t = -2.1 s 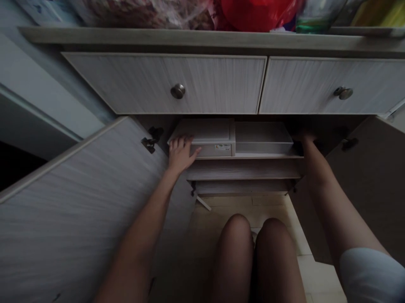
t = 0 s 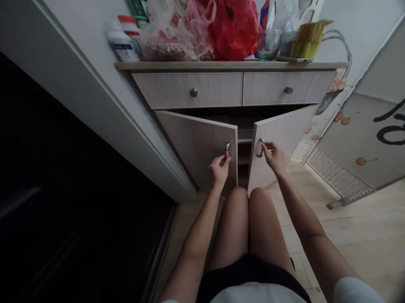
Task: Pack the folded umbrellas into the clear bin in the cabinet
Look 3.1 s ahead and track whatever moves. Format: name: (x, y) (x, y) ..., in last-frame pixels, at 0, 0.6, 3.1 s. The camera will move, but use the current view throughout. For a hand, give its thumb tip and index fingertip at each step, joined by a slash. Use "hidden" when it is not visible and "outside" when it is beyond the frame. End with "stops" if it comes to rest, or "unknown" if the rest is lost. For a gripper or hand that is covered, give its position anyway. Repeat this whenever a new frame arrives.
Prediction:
left cabinet door: (202, 151) (203, 146) (140, 172)
right cabinet door: (278, 143) (274, 141) (339, 155)
left hand: (229, 157)/(227, 157) (237, 139)/(237, 139) unknown
right hand: (263, 143)/(262, 146) (247, 127)/(248, 132) (252, 128)/(250, 136)

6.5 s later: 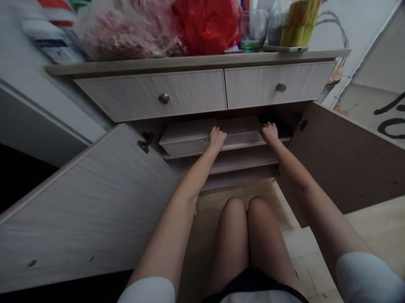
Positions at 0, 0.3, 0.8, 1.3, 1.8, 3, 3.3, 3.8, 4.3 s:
clear plastic bin: (242, 131) (244, 133) (250, 170) (242, 197) (243, 194) stops
blue folded umbrella: hidden hidden hidden hidden hidden (250, 157) (245, 187) (238, 183) (240, 182)
right hand: (261, 131)/(259, 133) (266, 131)/(266, 133) (284, 179)/(283, 181) (277, 203)/(273, 207) (273, 157)/(275, 156) (265, 159)/(263, 152) (262, 186)/(254, 178) (255, 183)/(251, 177) (269, 141)/(270, 136)

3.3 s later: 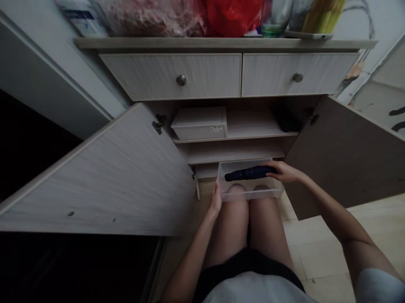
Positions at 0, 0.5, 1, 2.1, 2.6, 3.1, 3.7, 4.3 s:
blue folded umbrella: (251, 173) (243, 171) (247, 169) stops
navy plaid folded umbrella: hidden hidden hidden (266, 128) (249, 179) (244, 179) (250, 177) (250, 177)
right hand: (267, 174)/(259, 167) (259, 172)/(256, 167) (277, 133)/(278, 129) (278, 133)/(283, 133) (266, 175)/(267, 171) (267, 179)/(263, 176) (289, 129)/(291, 123) (286, 129)/(289, 124)

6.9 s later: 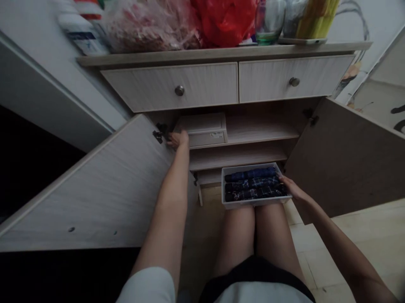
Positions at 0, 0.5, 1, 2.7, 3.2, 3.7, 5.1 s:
clear plastic bin: hidden (255, 186) (256, 185) (239, 178) hidden hidden hidden
white box lid: (201, 130) (207, 131) (212, 132) (236, 157) (236, 134) (235, 132) (234, 120)

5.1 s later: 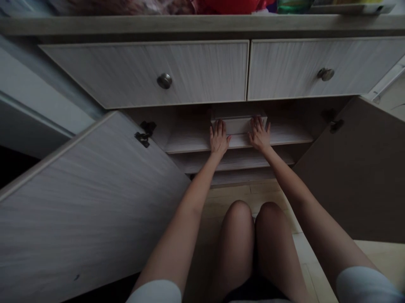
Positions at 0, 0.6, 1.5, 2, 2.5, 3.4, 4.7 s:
left cabinet door: (92, 210) (92, 210) (92, 210) (108, 206) (185, 168) (194, 154) (192, 151)
right cabinet door: (361, 173) (361, 173) (361, 173) (368, 172) (327, 161) (292, 148) (291, 145)

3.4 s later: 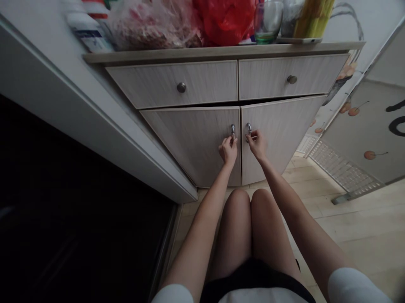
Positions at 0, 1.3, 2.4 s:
left hand: (235, 139)/(235, 139) (237, 134)/(235, 132) (226, 151)/(225, 140)
right hand: (246, 132)/(249, 137) (241, 131)/(245, 130) (258, 149)/(257, 132)

